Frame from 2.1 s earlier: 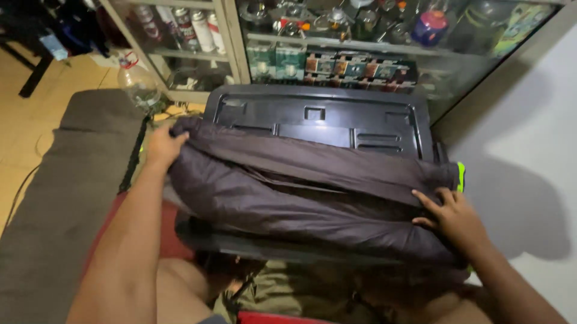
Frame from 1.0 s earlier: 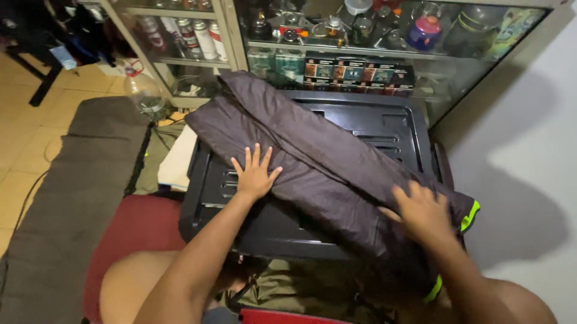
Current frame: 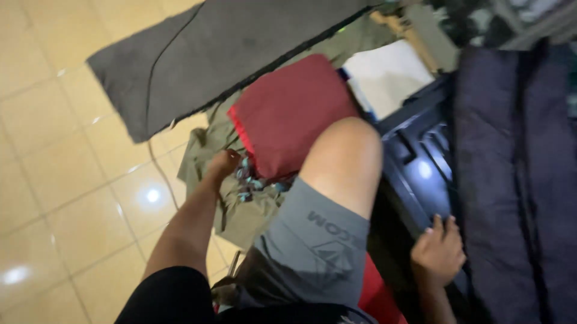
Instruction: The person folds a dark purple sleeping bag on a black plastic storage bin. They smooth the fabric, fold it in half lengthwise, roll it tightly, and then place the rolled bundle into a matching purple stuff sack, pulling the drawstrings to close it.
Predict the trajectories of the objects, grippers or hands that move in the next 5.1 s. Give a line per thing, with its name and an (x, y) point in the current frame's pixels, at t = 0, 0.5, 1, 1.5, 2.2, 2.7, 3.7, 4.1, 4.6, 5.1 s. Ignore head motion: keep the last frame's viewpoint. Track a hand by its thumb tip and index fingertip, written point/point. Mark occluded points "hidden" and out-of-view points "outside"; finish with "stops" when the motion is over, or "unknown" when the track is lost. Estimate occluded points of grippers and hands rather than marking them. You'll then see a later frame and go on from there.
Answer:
maroon stuff sack with teal drawstring: hidden hidden hidden hidden (447, 143) (551, 266) (549, 245) (558, 255) (552, 252) (541, 247)
left hand: (241, 156)/(239, 159) (253, 191)/(246, 185) (245, 192)/(240, 187) (252, 190)/(239, 187) (433, 161)/(452, 142) (533, 265)/(549, 254) (547, 253)/(574, 242) (552, 257)/(574, 251) (559, 255)/(572, 254) (533, 238)/(537, 237)
right hand: (430, 232)/(439, 217) (428, 228)/(432, 212) (423, 221)/(429, 208) (425, 222)/(428, 207) (479, 290)/(474, 271) (547, 281)/(572, 260) (526, 251)/(547, 243) (540, 260)/(562, 251) (529, 255)/(543, 248) (536, 256)/(552, 249)

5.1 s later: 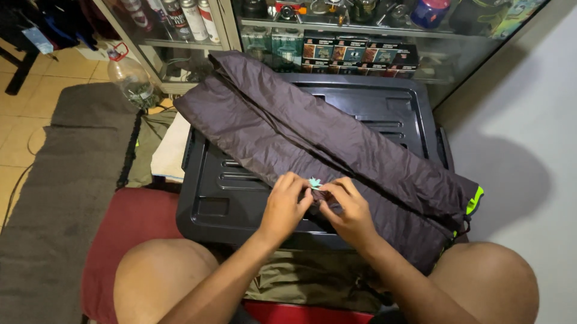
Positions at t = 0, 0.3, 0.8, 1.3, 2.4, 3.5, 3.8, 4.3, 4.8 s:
maroon stuff sack with teal drawstring: (318, 192) (322, 197) (326, 190) (353, 170) (281, 175) (311, 192) (322, 188) stops
left hand: (310, 191)/(310, 188) (312, 194)/(315, 195) (312, 195)/(316, 190) (250, 158)/(255, 156) (283, 178)/(276, 152) (306, 193)/(297, 174) (291, 185)/(295, 180) (281, 179)/(280, 178) (269, 184)/(263, 183)
right hand: (324, 199)/(322, 188) (327, 196)/(319, 186) (336, 191)/(336, 185) (369, 175)/(368, 166) (341, 190)/(338, 182) (328, 197)/(325, 192) (347, 185)/(345, 178) (361, 184)/(358, 177) (377, 179)/(376, 174)

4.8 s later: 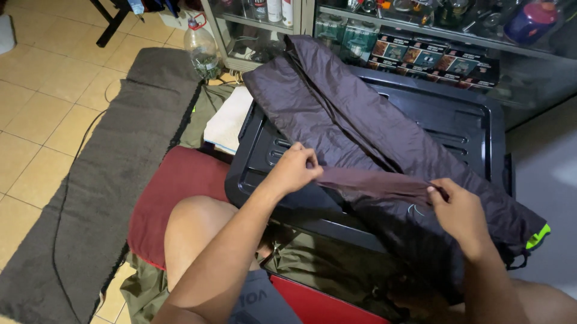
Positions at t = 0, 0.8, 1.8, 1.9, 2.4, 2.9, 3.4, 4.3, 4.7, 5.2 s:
maroon stuff sack with teal drawstring: (374, 184) (378, 163) (354, 169) (358, 161) (364, 179) (324, 187) (326, 187) (307, 165) (336, 188) (347, 183)
left hand: (319, 170)/(314, 168) (303, 152)/(304, 137) (276, 118)/(281, 124) (278, 117)/(283, 120) (284, 125)/(285, 116) (361, 184)/(362, 176) (359, 180)/(364, 178) (309, 140)/(309, 138) (357, 183)/(363, 177) (329, 152)/(336, 147)
right hand: (431, 190)/(431, 185) (445, 184)/(455, 170) (432, 186)/(430, 181) (441, 179)/(439, 177) (444, 173)/(437, 172) (382, 201)/(388, 181) (376, 199)/(378, 186) (421, 201)/(425, 187) (376, 197)/(378, 186) (402, 189)/(401, 182)

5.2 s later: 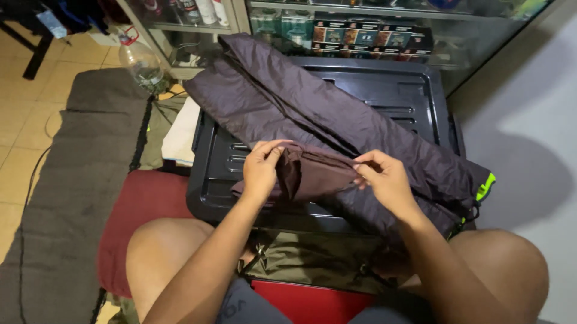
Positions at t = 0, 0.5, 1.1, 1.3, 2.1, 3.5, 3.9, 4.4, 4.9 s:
maroon stuff sack with teal drawstring: (305, 174) (289, 184) (298, 180) (300, 177) (325, 170) (356, 173) (342, 166) (325, 176) (331, 166)
left hand: (281, 147)/(286, 140) (319, 173)/(303, 163) (283, 161)/(283, 160) (271, 151)/(273, 149) (288, 167)/(301, 166) (286, 174)/(294, 166) (264, 145)/(267, 144) (273, 159)/(269, 150) (260, 197)/(262, 184)
right hand: (357, 169)/(355, 162) (337, 184)/(328, 183) (339, 190)/(333, 186) (350, 182)/(340, 177) (366, 177)/(375, 139) (423, 136)/(428, 132) (438, 139)/(452, 122) (377, 168)/(385, 143) (409, 179)/(402, 172)

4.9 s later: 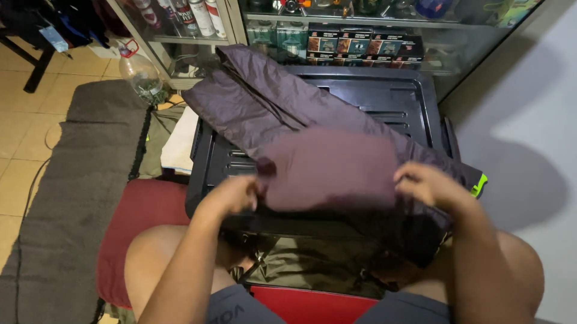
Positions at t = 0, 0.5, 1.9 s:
maroon stuff sack with teal drawstring: (327, 171) (325, 187) (322, 176)
left hand: (258, 202)/(260, 190) (267, 169)/(266, 165) (299, 186)/(297, 177)
right hand: (403, 182)/(396, 175) (378, 176)/(384, 152) (378, 182)/(386, 161)

